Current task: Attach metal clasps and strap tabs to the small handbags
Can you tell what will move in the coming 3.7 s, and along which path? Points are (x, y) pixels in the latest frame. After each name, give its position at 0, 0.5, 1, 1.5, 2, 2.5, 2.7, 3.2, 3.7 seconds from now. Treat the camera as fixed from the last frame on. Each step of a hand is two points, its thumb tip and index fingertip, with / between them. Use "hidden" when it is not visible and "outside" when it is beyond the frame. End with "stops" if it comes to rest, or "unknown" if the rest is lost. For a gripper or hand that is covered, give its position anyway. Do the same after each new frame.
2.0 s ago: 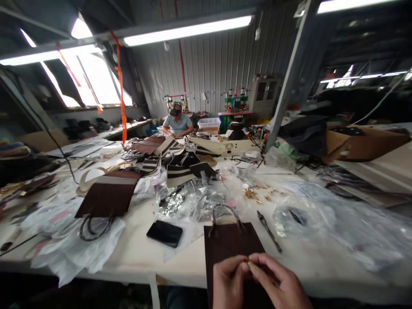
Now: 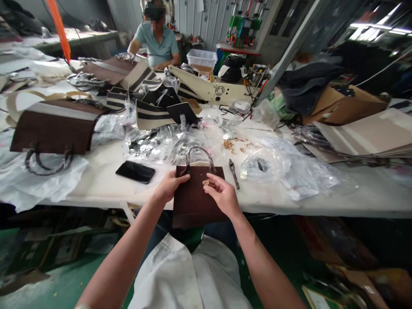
gold metal clasp: (206, 183) (201, 174) stops
right hand: (205, 186)/(206, 176) (204, 176)/(198, 172) (204, 177)/(201, 180) (202, 178)/(201, 183) (201, 178)/(202, 184) (201, 179)/(201, 184) (201, 178)/(201, 184) (201, 180)/(200, 185) (203, 176)/(202, 162)

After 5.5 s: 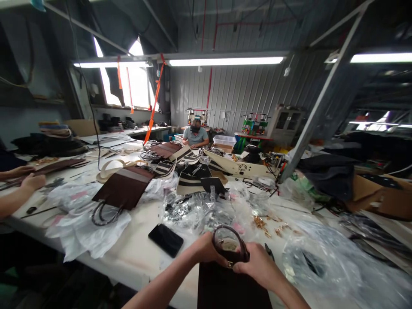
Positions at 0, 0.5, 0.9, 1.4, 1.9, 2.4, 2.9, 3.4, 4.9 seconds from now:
small brown handbag panel with handle and beige lining: (232, 285) outside outside outside outside outside outside outside outside
gold metal clasp: (230, 265) (232, 267) (232, 268) (232, 267) (233, 267) (233, 267) (234, 267) (237, 263) (241, 268)
left hand: (228, 272)/(226, 250) (230, 270)/(230, 253) (231, 271)/(231, 250) (232, 270)/(229, 253) (234, 270)/(230, 251) (233, 270)/(226, 259) (218, 263)/(205, 237) (234, 273)/(229, 263) (230, 262)/(220, 255)
right hand: (238, 269)/(237, 262) (235, 268)/(235, 261) (237, 272)/(235, 258) (236, 270)/(232, 258) (238, 265)/(239, 255) (255, 278)/(256, 279) (237, 273)/(236, 269) (237, 267)/(235, 261) (269, 232)/(269, 234)

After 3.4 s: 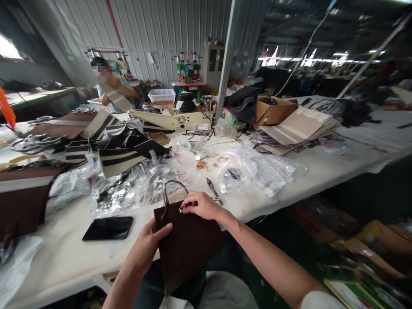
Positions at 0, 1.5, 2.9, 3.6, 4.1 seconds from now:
small brown handbag panel with handle and beige lining: (188, 240) (194, 238) (178, 251) (168, 257) (163, 259)
small gold metal stud: hidden hidden (168, 229) (162, 232) (158, 229)
left hand: (173, 224)/(174, 214) (174, 214)/(168, 212) (155, 231)/(166, 227) (144, 236)/(156, 232) (144, 238)/(155, 229)
right hand: (182, 213)/(180, 209) (206, 170)/(207, 171) (165, 230)/(172, 221) (159, 233)/(163, 227) (158, 233)/(162, 230)

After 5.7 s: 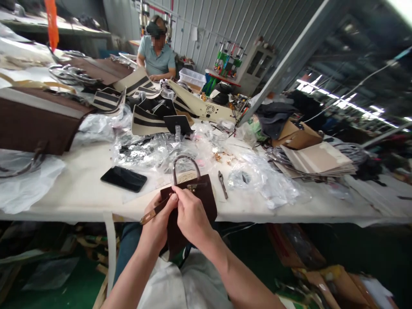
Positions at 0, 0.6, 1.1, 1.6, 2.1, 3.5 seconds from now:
small brown handbag panel with handle and beige lining: (190, 210) (195, 224) (192, 223) (188, 220) stops
gold metal clasp: (191, 187) (194, 196) (189, 195) (183, 194) (185, 193) (185, 196)
small gold metal stud: hidden hidden hidden (224, 161) (218, 178) (201, 188)
left hand: (178, 195)/(177, 192) (180, 199)/(178, 196) (177, 200)/(175, 197) (171, 201)/(170, 197) (171, 201)/(170, 199) (175, 200)/(173, 196)

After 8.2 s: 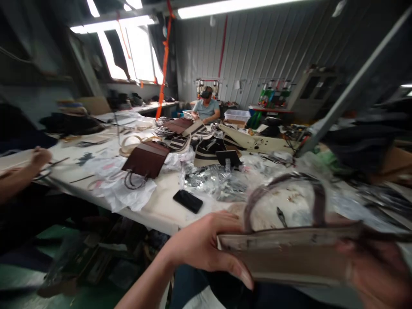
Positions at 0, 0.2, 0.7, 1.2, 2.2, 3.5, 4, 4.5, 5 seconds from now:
small brown handbag panel with handle and beige lining: (290, 256) (265, 256) (252, 250) (252, 247) (250, 247) (245, 248) (245, 247) (249, 249) (249, 250)
left hand: (272, 297)/(258, 266) (248, 259)/(244, 257) (244, 229)/(236, 228) (239, 214)/(237, 210) (234, 213)/(229, 205) stops
right hand: (333, 232)/(317, 224) (313, 256)/(303, 238) (278, 237)/(275, 234) (269, 221)/(269, 223) (267, 223)/(265, 216) (268, 222)/(271, 213) (329, 219)/(321, 216) (317, 222)/(315, 223) (325, 220)/(321, 222)

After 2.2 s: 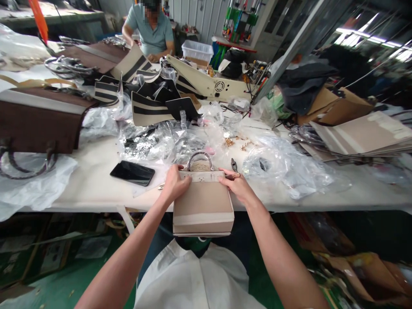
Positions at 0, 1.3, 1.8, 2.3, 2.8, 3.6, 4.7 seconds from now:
right hand: (219, 178)/(218, 170) (220, 176)/(224, 166) (268, 162)/(262, 160) (258, 164)/(256, 165) (264, 161)/(261, 164) (269, 162)/(266, 160) (211, 191)/(207, 192)

